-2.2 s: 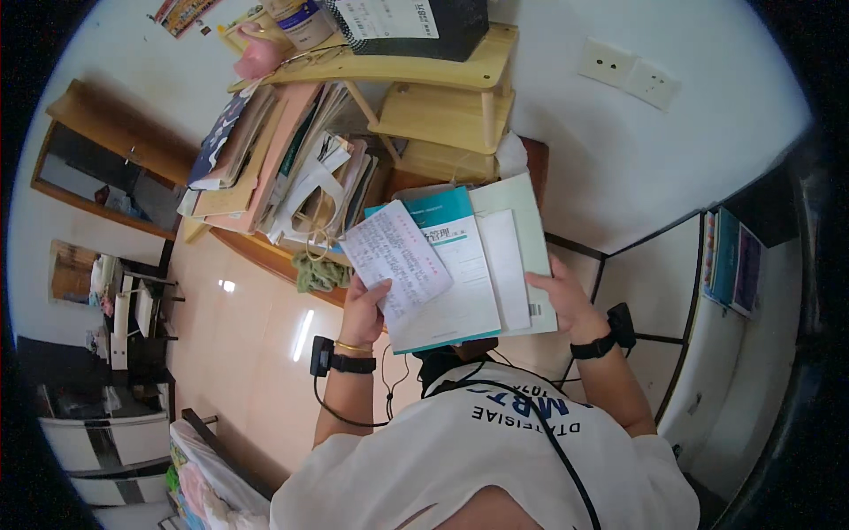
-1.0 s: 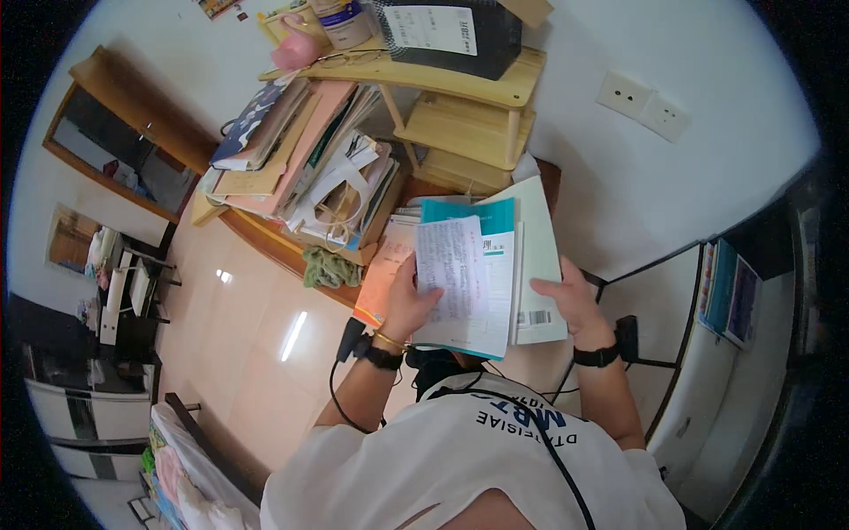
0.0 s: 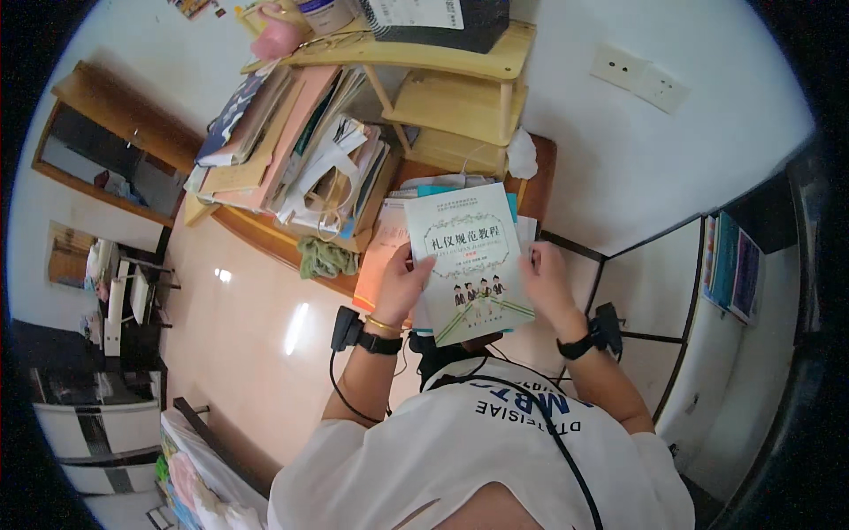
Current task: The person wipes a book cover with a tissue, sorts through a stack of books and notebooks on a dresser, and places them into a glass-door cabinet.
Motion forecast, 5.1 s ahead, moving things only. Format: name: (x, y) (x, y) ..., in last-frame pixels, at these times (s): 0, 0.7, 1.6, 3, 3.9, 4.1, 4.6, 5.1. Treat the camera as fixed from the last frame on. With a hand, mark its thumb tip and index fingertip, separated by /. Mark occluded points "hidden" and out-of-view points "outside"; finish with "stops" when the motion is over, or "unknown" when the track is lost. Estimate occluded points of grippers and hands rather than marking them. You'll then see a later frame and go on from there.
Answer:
pale green book: (468, 262) (457, 267) (463, 263) (747, 282) (754, 263) (744, 268) stops
teal and white book with handwritten notes: (444, 189) (511, 217) (467, 244) (748, 234) (725, 260) (720, 266) stops
white paper sheet: hidden (505, 251) (505, 251) (505, 251) (505, 251) (505, 251) (497, 270) (529, 273)
left hand: (428, 256)/(429, 246) (424, 249)/(422, 242) (430, 269)/(423, 239) (744, 257)/(746, 253) (735, 270)/(734, 237) (719, 328)/(731, 280) (414, 272)/(394, 259) (424, 309)/(399, 265)
right hand: (516, 259)/(525, 245) (504, 266)/(499, 261) (483, 264)/(483, 233) (747, 304)/(746, 299) (754, 263)/(744, 268) (747, 293)/(738, 298) (517, 281)/(533, 277) (547, 290)/(549, 276)

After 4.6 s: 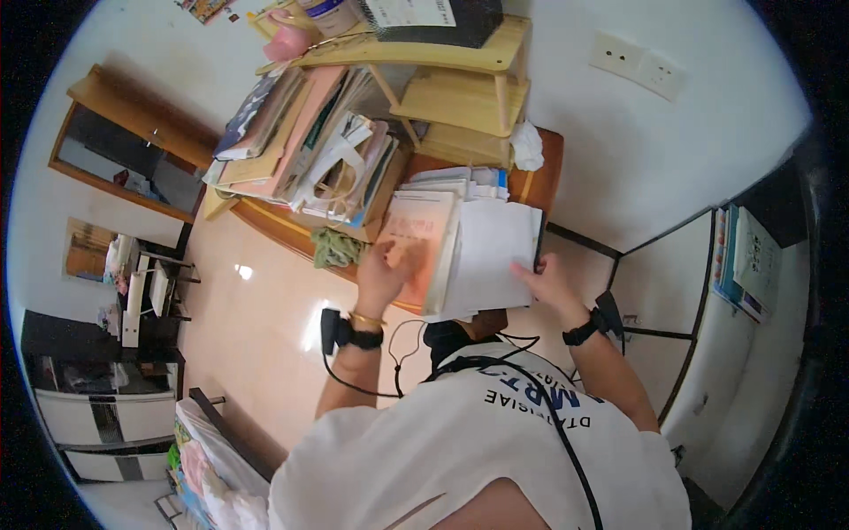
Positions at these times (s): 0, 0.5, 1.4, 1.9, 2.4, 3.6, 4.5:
white paper sheet: (496, 254) (525, 255) (495, 220) (423, 231) (422, 235) (491, 238) (444, 239)
blue book: (501, 179) (501, 179) (501, 179) (501, 179) (485, 225) (555, 226) (474, 245)
left hand: (414, 254)/(396, 242) (424, 290)/(401, 249) (420, 250)/(425, 237) (403, 248)/(409, 233) (401, 248)/(407, 233) (463, 252)/(470, 227) (456, 240)/(463, 243)
right hand: (517, 265)/(534, 262) (544, 273)/(547, 260) (520, 242)/(524, 219) (491, 261)/(503, 251) (483, 254)/(484, 251) (554, 289)/(553, 273) (495, 266)/(499, 245)

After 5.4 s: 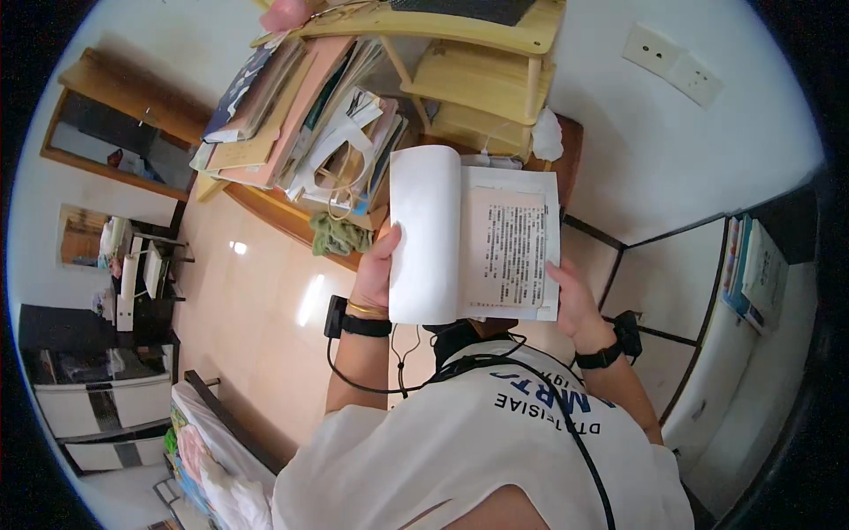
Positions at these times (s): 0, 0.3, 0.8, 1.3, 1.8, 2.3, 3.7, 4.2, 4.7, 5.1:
white paper sheet: (477, 245) (482, 248) (488, 250) (516, 250) (697, 293) (776, 262) (765, 265) stops
blue book: (471, 241) (522, 238) (536, 243) (568, 229) (729, 313) (771, 296) stops
orange book: (410, 231) (410, 231) (410, 231) (410, 231) (410, 231) (410, 231) (410, 231) (418, 236) (426, 243) (439, 245)
left hand: (393, 225)/(422, 219) (482, 242)/(490, 241) (468, 245)/(447, 231) (501, 247)/(493, 223) (693, 274)/(691, 253) (762, 260)/(764, 253) (402, 239)/(394, 228) (391, 247)/(375, 248) (399, 248)/(394, 241) (405, 251)/(414, 242)
right hand: (546, 260)/(530, 251) (539, 268)/(536, 251) (544, 255)/(532, 250) (556, 265)/(557, 246) (701, 329)/(703, 302) (774, 282)/(770, 277) (559, 258)/(557, 256) (513, 259)/(517, 254) (498, 256)/(510, 246) (481, 259)/(476, 260)

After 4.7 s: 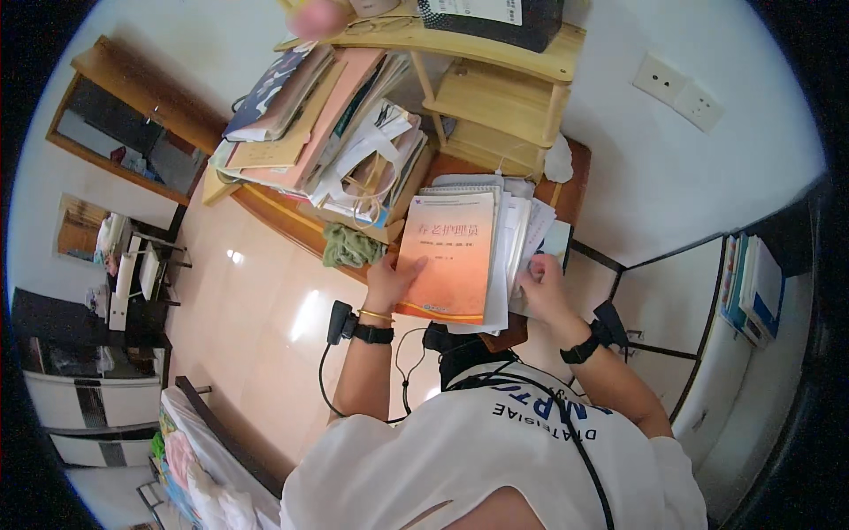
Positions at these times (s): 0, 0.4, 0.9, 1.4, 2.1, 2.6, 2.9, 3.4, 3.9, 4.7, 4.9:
orange book: (447, 257) (465, 257) (703, 250) (779, 277) (777, 276) (772, 289) stops
white spiral notepad: hidden hidden (452, 231) (452, 231) (452, 231) (452, 231) (460, 257) (462, 257) (533, 273) (656, 242) (645, 246)
black and grey mouse pad: hidden hidden hidden hidden hidden hidden hidden hidden (466, 238) (505, 228) (498, 240)
left hand: (420, 261)/(413, 254) (430, 263)/(437, 255) (645, 231)/(659, 234) (769, 250)/(771, 253) (755, 277)/(756, 258) (521, 236)/(517, 216) (408, 263)/(399, 266) (420, 260)/(423, 252) (456, 264)/(452, 263) (477, 258)/(471, 246) (445, 246)/(455, 236)
right hand: (516, 271)/(526, 262) (505, 272)/(498, 274) (703, 294)/(709, 274) (776, 300)/(774, 294) (764, 296)/(751, 300) (660, 258)/(661, 253) (501, 276)/(498, 258) (510, 260)/(507, 257) (558, 281)/(553, 266) (654, 268)/(636, 250) (650, 273)/(632, 256)

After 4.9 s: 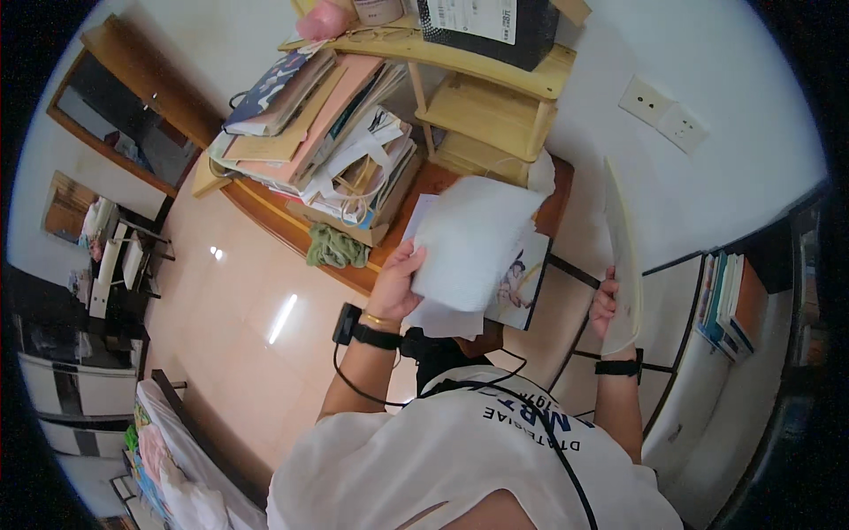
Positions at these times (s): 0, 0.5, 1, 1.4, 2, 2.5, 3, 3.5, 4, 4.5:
white spiral notepad: (621, 258) (512, 267) (457, 213) stops
black and grey mouse pad: (474, 244) (419, 224) (447, 242) (540, 239) (519, 262) (480, 260) (491, 241) (477, 247) (477, 270) (475, 269)
green cloth: (336, 246) (336, 246) (336, 246) (336, 246) (336, 246) (335, 244) (486, 271) (461, 274) (537, 214) (476, 204)
left hand: (423, 247)/(433, 238) (439, 270)/(447, 293) (461, 288)/(464, 316) (466, 251)/(502, 246) (441, 277)/(444, 261) (342, 248)/(320, 241) (485, 303)/(475, 268) (449, 296)/(424, 285) stops
right hand: (624, 283)/(607, 266) (540, 264)/(537, 247) (539, 254)/(541, 248) (579, 257)/(577, 247) (551, 276)/(551, 271) (517, 259)/(527, 253) (491, 286)/(492, 249) (468, 297)/(450, 274) (533, 226)/(528, 202) (488, 217)/(472, 202)

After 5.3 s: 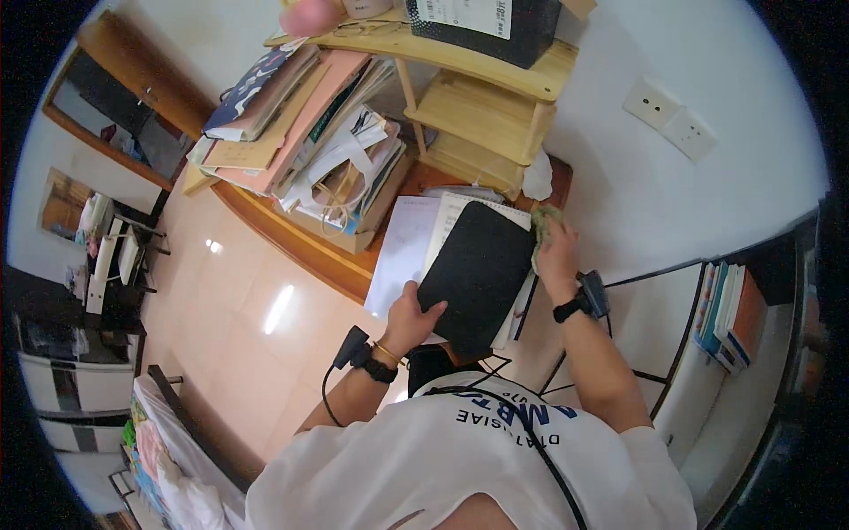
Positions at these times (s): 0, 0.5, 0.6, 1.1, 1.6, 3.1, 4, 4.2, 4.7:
black and grey mouse pad: (478, 276) (468, 276) (475, 279) (473, 274) (457, 262) (446, 327) (467, 325) (460, 326) (420, 287)
green cloth: (544, 225) (517, 247) (538, 258) (559, 272) (457, 279) (490, 267) (489, 262) (539, 259) (473, 297)
left hand: (441, 303)/(419, 293) (442, 305)/(416, 293) (442, 304)/(413, 287) (464, 249)/(444, 234) (441, 281)/(441, 268) (429, 282)/(427, 290) (446, 306)/(437, 308) (439, 304)/(430, 306) (447, 264)/(481, 266)
right hand: (542, 240)/(537, 218) (524, 273)/(519, 249) (549, 256)/(552, 234) (561, 269)/(567, 253) (469, 302)/(455, 278) (497, 263)/(500, 240) (499, 284)/(489, 265) (546, 259)/(548, 244) (485, 303)/(480, 277)

